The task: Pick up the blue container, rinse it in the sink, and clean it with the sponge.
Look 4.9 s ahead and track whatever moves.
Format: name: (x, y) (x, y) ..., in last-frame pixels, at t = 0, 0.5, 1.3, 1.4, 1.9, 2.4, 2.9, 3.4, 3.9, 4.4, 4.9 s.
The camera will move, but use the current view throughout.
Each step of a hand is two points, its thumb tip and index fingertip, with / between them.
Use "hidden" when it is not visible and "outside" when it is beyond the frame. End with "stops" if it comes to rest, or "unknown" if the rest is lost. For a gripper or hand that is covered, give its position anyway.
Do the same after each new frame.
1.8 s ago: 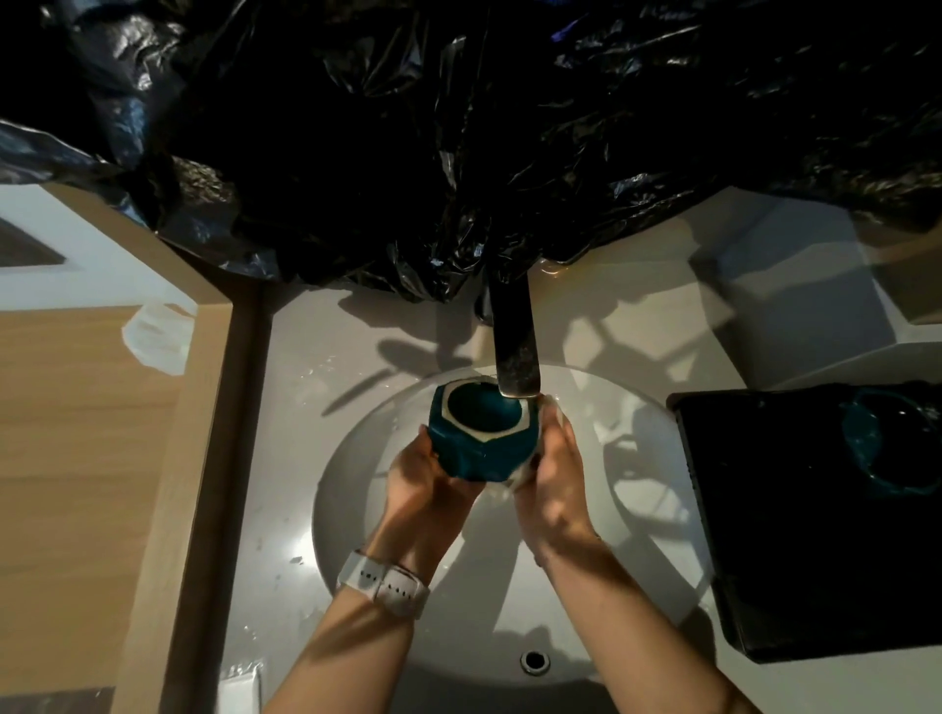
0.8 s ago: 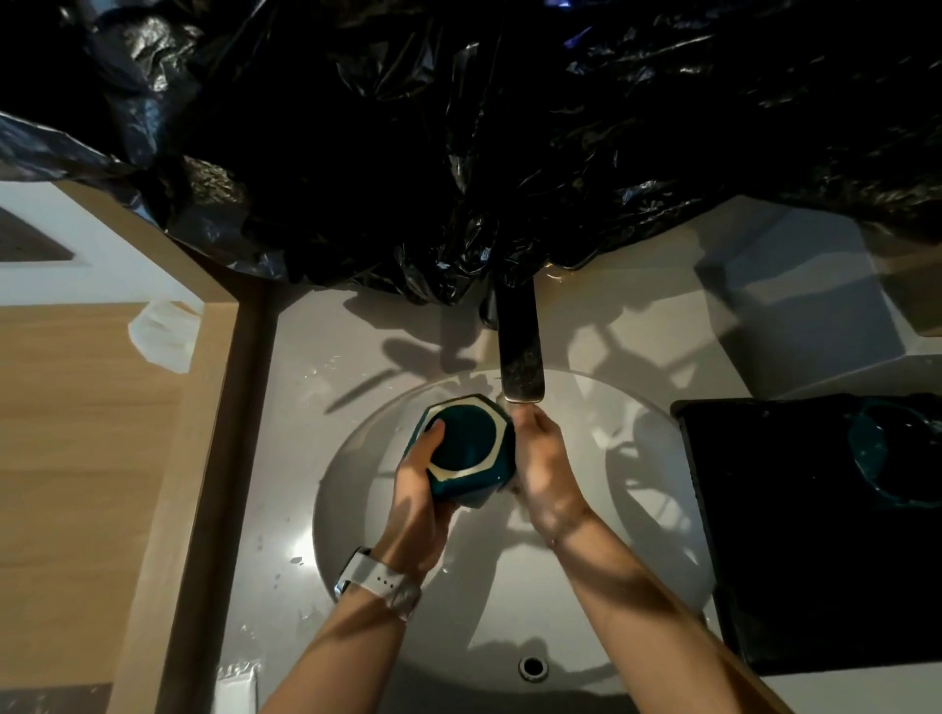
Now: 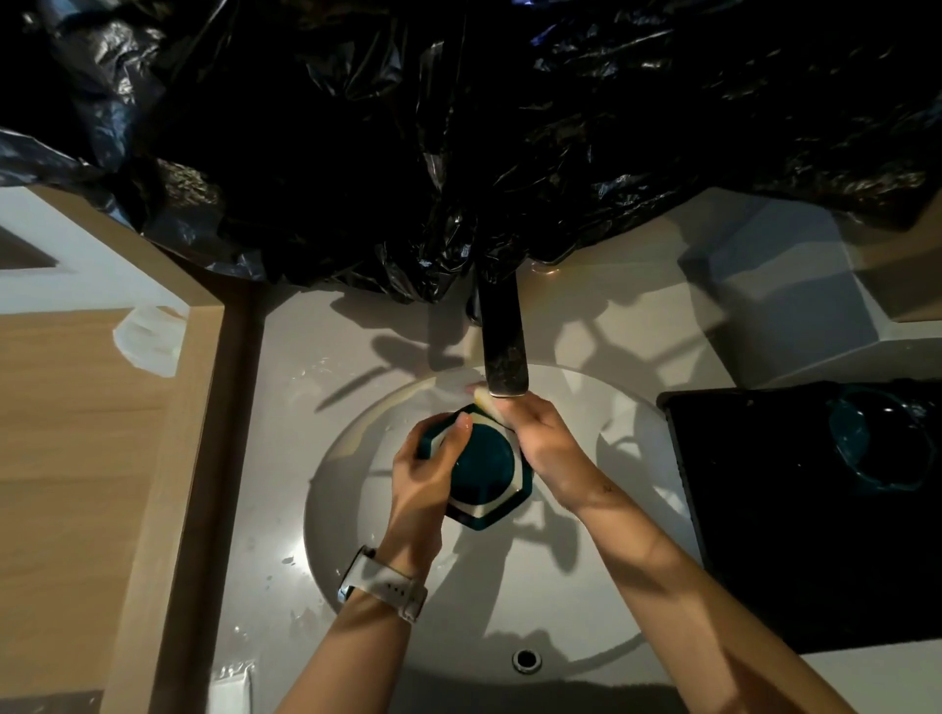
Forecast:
teal faceted ceramic container: (478, 467) (457, 449) (460, 432) (466, 431) (467, 449) (459, 447) (479, 437) (482, 436) (477, 430) (466, 427) (461, 431)
cream-colored sponge cloth: (487, 402) (502, 439) (506, 461) (509, 461) (502, 444) (477, 476) (491, 447) (490, 449) (481, 444) (483, 445) (481, 463)
left hand: (466, 420)/(466, 415) (445, 403)/(444, 402) (428, 397)/(460, 402) (436, 400)/(467, 409) (464, 402)/(498, 425) (459, 403)/(506, 429) (483, 385)/(507, 404) (472, 385)/(522, 416) (467, 383)/(516, 434) (463, 387)/(509, 419) (459, 382)/(496, 412)
right hand: (488, 390)/(469, 394) (488, 401)/(476, 412) (507, 405)/(481, 409) (506, 405)/(484, 405) (486, 428)/(504, 409) (466, 418)/(469, 455) (485, 396)/(473, 417) (483, 392)/(471, 417) (475, 393)/(469, 419) (451, 422)/(461, 421) (454, 489)/(462, 445)

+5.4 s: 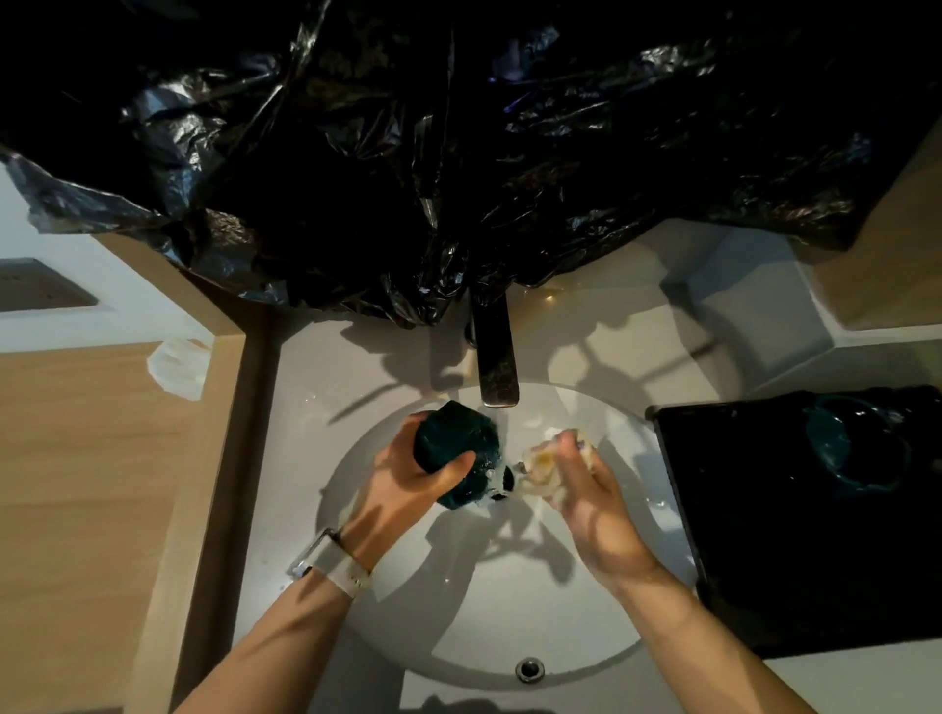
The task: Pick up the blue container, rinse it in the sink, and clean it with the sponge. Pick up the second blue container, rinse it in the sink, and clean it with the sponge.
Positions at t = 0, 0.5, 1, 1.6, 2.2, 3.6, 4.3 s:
teal faceted ceramic container: (458, 450) (426, 448) (326, 383) stops
teal faceted ceramic container: (858, 443) (858, 443) (858, 443) (858, 443) (858, 443) (494, 449) (479, 449)
cream-colored sponge cloth: (548, 468) (555, 481) (518, 495) (559, 507) (775, 567) (663, 509) (596, 488)
left hand: (466, 452)/(442, 416) (432, 476)/(416, 404) (296, 372)/(302, 382) (288, 379)/(277, 387) (696, 459)/(711, 459) (484, 467)/(482, 457) (481, 460)/(455, 447)
right hand: (558, 436)/(537, 464) (535, 471)/(553, 485) (531, 458)/(513, 493) (569, 480)/(563, 506) (788, 563)/(748, 524) (689, 463)/(668, 482) (613, 466)/(586, 472)

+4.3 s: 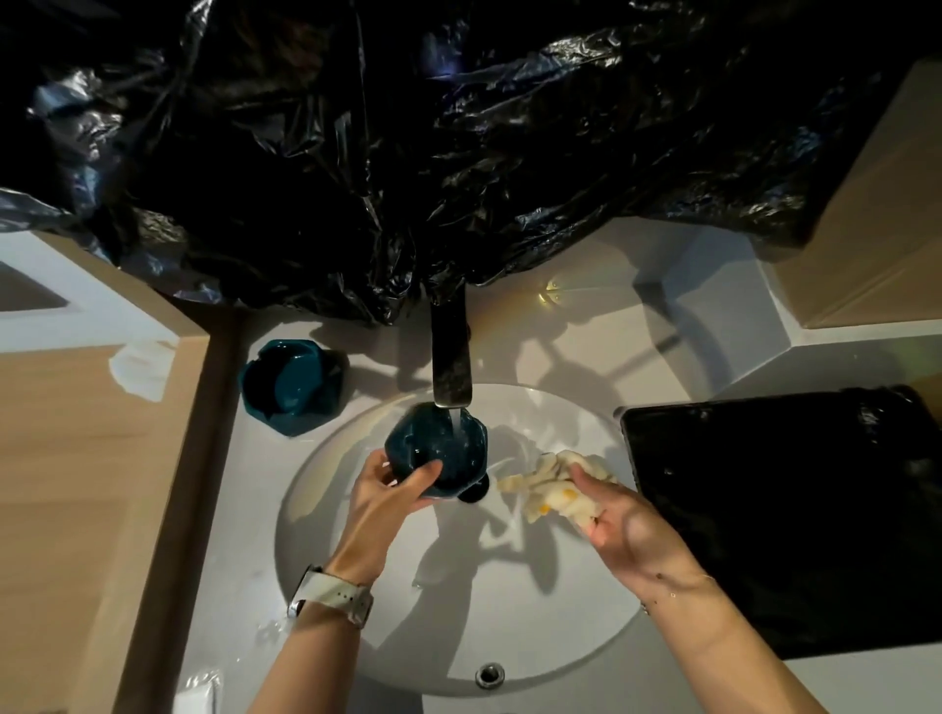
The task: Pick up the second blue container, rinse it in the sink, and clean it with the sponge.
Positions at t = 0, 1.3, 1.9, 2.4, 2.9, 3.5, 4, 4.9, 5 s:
teal faceted ceramic container: (437, 450) (463, 456) (461, 459) (461, 459) (466, 452) (459, 463) (439, 464) (430, 458) (434, 457)
cream-colored sponge cloth: (556, 490) (479, 421) (468, 429) (459, 435) (457, 440) (462, 465) (454, 473) (532, 438) (512, 435)
left hand: (440, 462)/(418, 448) (443, 430)/(458, 439) (439, 420)/(460, 433) (444, 425)/(464, 438) (451, 408)/(469, 429) (443, 426)/(455, 439) (423, 431)/(436, 446) (404, 433)/(405, 438) (412, 432)/(412, 435)
right hand: (571, 468)/(549, 474) (484, 421)/(485, 406) (453, 429)/(448, 432) (456, 457)/(448, 459) (467, 465)/(452, 469) (484, 465)/(473, 468) (462, 470)/(460, 463) (556, 409)/(551, 416) (508, 422)/(506, 434)

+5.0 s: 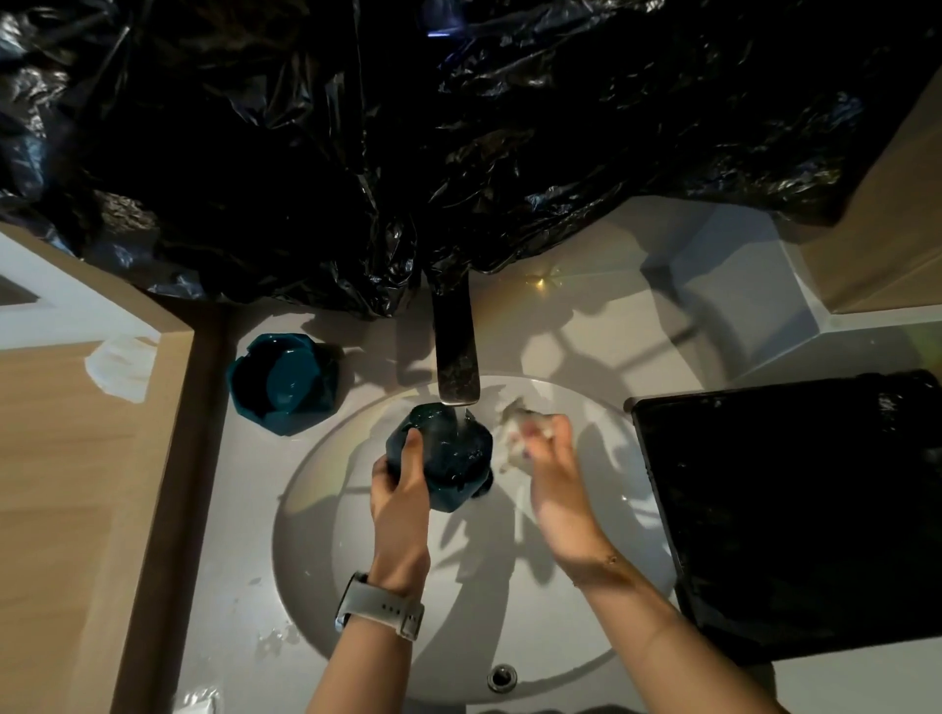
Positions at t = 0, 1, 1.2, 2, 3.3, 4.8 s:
teal faceted ceramic container: (440, 456) (463, 466) (468, 480) (474, 443) (448, 454) (484, 447)
cream-colored sponge cloth: (523, 431) (508, 453) (492, 443) (497, 456) (487, 424) (527, 421)
left hand: (415, 429)/(415, 432) (457, 446)/(442, 442) (472, 431)/(461, 432) (455, 400)/(442, 407) (426, 403)/(436, 426) (488, 416)/(463, 418)
right hand: (517, 418)/(516, 430) (487, 448)/(481, 462) (471, 442)/(473, 435) (488, 435)/(469, 448) (463, 412)/(459, 435) (509, 419)/(502, 416)

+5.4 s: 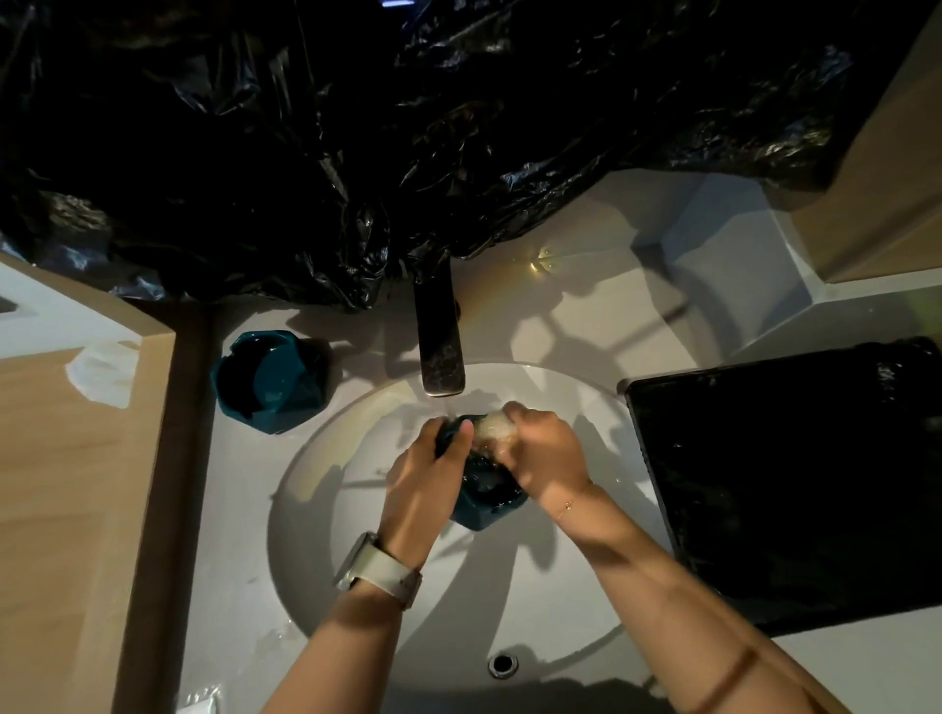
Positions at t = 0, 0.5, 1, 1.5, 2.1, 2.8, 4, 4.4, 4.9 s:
teal faceted ceramic container: (480, 474) (462, 440) (465, 439) (460, 447) (482, 466) (471, 469) (429, 468) (452, 452) (439, 451)
cream-colored sponge cloth: (495, 431) (501, 439) (503, 431) (491, 442) (530, 464) (486, 402) (432, 404) (456, 438) (440, 410)
left hand: (460, 418)/(458, 417) (446, 414)/(431, 404) (456, 394)/(455, 408) (446, 408)/(437, 402) (465, 508)/(470, 434) (451, 424)/(478, 441) (386, 418)/(422, 422) (451, 421)/(456, 415) (405, 434)/(415, 428)
right hand: (496, 437)/(502, 416) (481, 438)/(474, 447) (490, 434)/(494, 443) (474, 449)/(472, 452) (505, 445)/(497, 450) (469, 397)/(465, 396) (416, 399)/(425, 412) (453, 440)/(453, 409) (431, 416)/(436, 400)

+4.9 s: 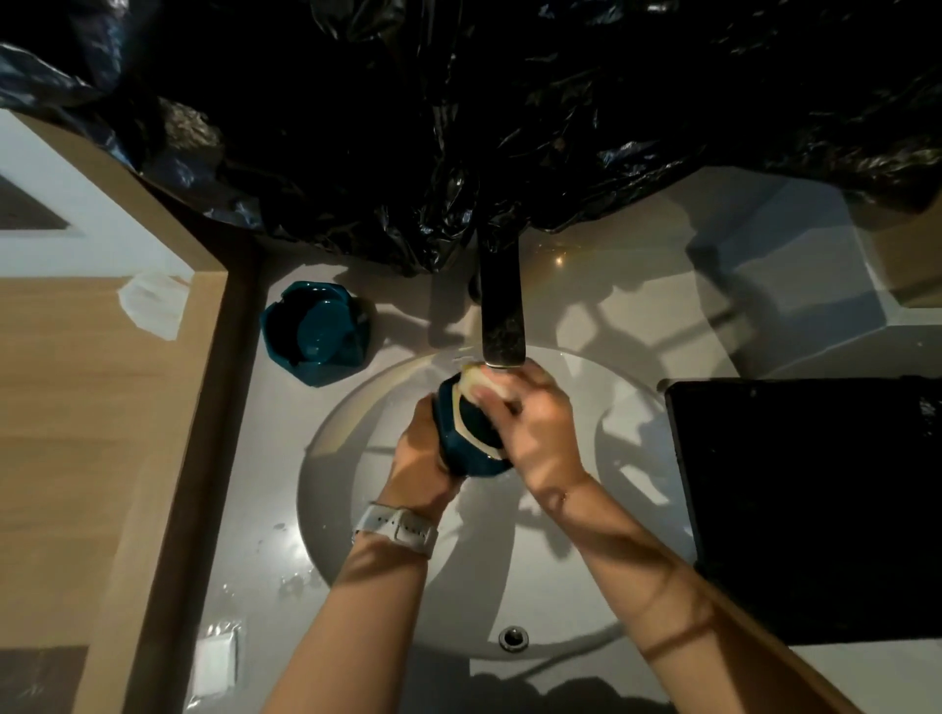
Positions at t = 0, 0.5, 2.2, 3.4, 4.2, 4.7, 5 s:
teal faceted ceramic container: (471, 425) (472, 435) (460, 400) (480, 433) (478, 430) (456, 432) (461, 446)
cream-colored sponge cloth: (484, 384) (509, 412) (479, 427) (530, 381) (502, 383) hidden hidden
left hand: (441, 405)/(449, 400) (442, 420)/(452, 410) (440, 408)/(461, 417) (458, 397)/(468, 395) (464, 392)/(463, 388) (474, 409)/(447, 385) (479, 426)/(468, 401)
right hand: (476, 389)/(480, 374) (493, 417)/(492, 402) (471, 428)/(468, 406) (510, 367)/(513, 374) (492, 375)/(481, 377) (475, 373)/(458, 388) (477, 376)/(457, 400)

